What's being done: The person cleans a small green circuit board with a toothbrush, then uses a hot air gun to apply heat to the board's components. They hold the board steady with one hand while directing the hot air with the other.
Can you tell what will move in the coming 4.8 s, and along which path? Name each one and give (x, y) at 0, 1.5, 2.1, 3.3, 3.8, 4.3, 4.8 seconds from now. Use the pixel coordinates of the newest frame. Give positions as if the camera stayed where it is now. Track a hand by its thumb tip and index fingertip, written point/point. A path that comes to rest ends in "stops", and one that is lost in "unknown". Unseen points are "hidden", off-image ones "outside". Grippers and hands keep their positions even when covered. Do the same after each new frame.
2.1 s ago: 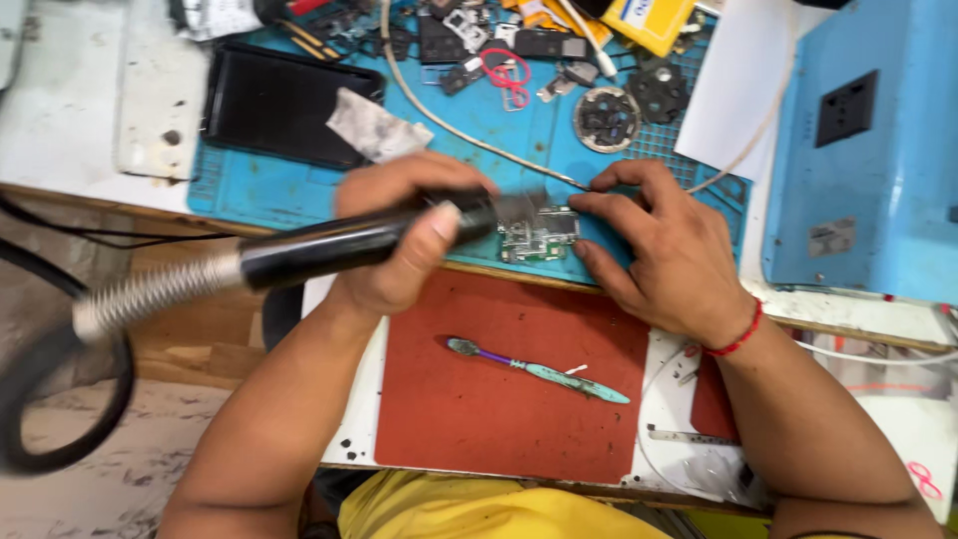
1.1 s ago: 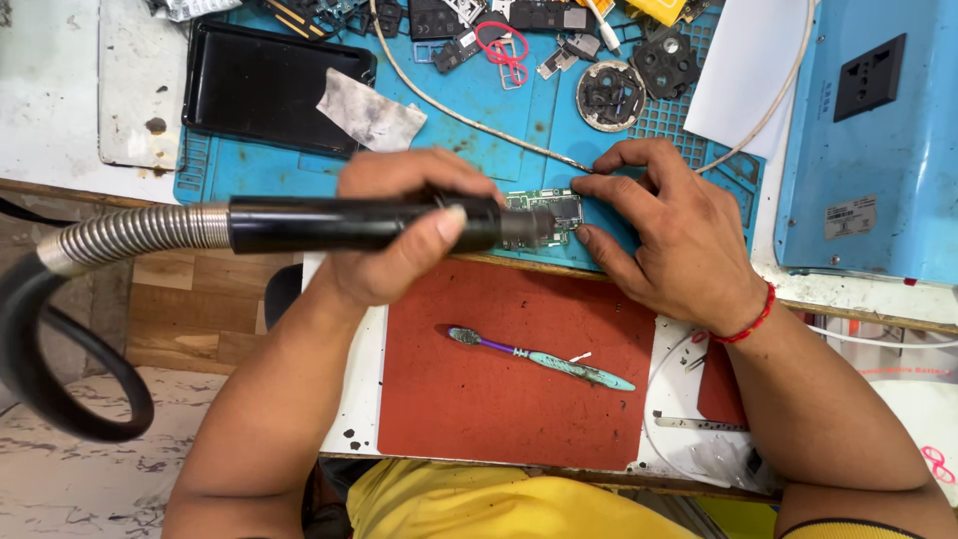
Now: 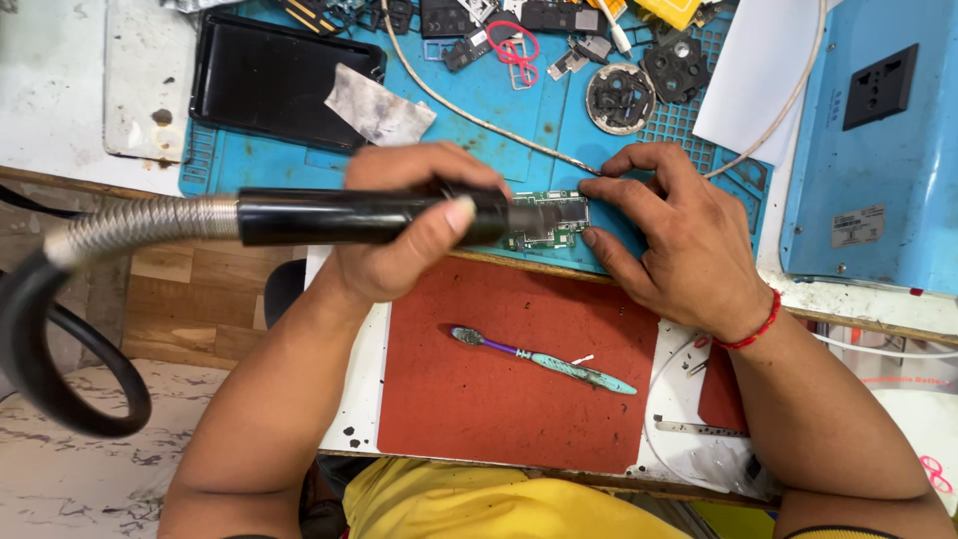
black hot air gun with hose: (359, 217) (379, 242) (367, 226) (372, 242) (368, 230) (371, 230) (357, 228)
left hand: (460, 213)/(486, 185) (478, 234)/(495, 201) (474, 221)/(494, 186) (475, 235)/(497, 201) (472, 226)/(492, 188) (471, 229)/(493, 195) (462, 218)/(487, 189)

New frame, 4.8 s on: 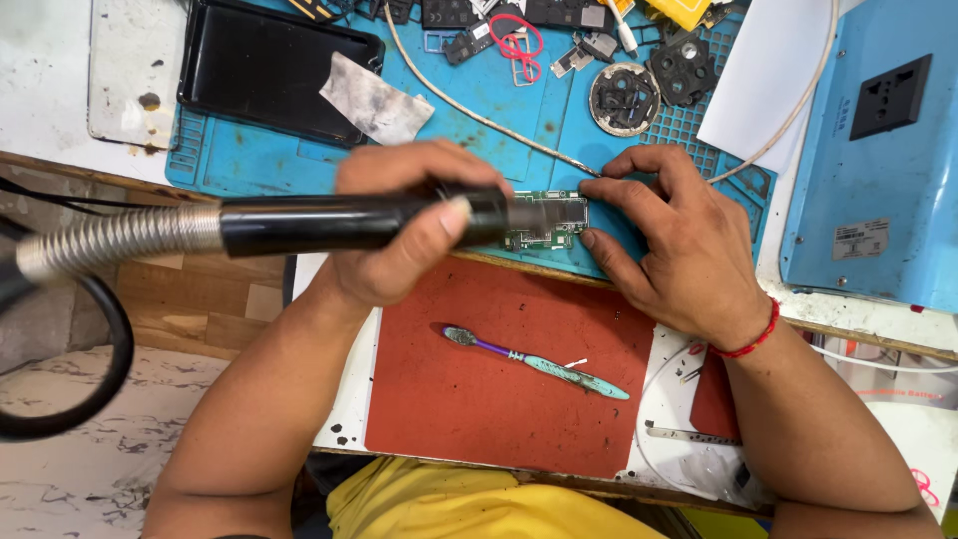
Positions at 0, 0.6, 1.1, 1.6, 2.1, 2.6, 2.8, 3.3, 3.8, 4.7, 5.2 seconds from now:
black hot air gun with hose: (350, 223) (353, 189) (341, 205) (351, 192) (356, 212) (337, 220) (336, 219) (327, 216) (352, 225) (341, 210) (359, 219)
left hand: (459, 216)/(487, 186) (463, 197)/(487, 173) (456, 196)/(481, 167) (463, 195)/(487, 164) (454, 200)/(474, 170) (454, 214)/(472, 181) (447, 209)/(469, 181) (442, 210)/(463, 177) (461, 220)/(480, 184) (456, 207)/(479, 168) (470, 217)/(490, 181)

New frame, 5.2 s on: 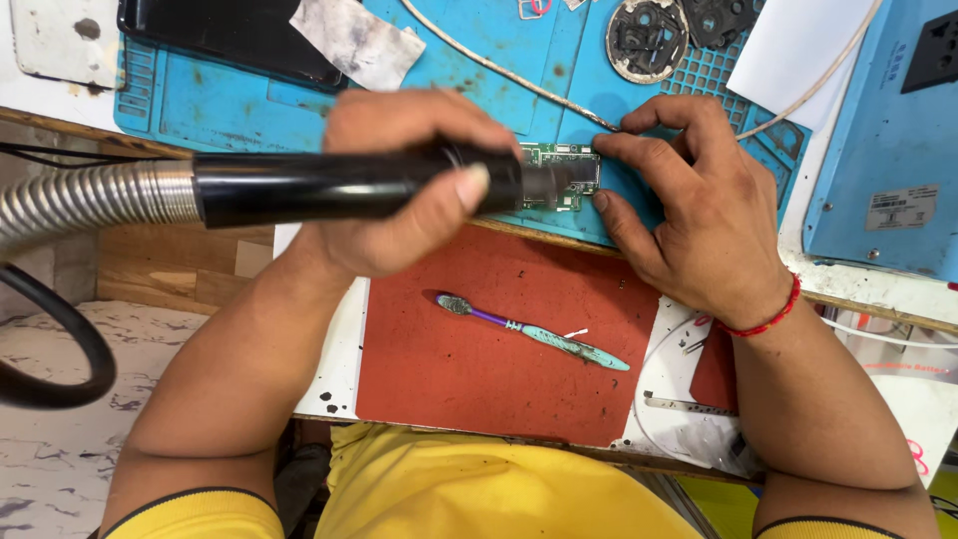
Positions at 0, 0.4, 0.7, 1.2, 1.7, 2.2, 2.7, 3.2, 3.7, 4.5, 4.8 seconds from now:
black hot air gun with hose: (343, 186) (336, 180) (334, 189) (346, 203) (367, 203) (328, 178) (347, 182) (347, 189) (345, 196) (331, 178) (339, 204)
left hand: (473, 185)/(496, 143) (470, 179)/(491, 133) (469, 185)/(491, 141) (464, 187)/(492, 139) (477, 182)/(499, 142) (454, 170)/(481, 134) (467, 183)/(490, 143) (458, 173)/(487, 135) (462, 186)/(490, 140) stops

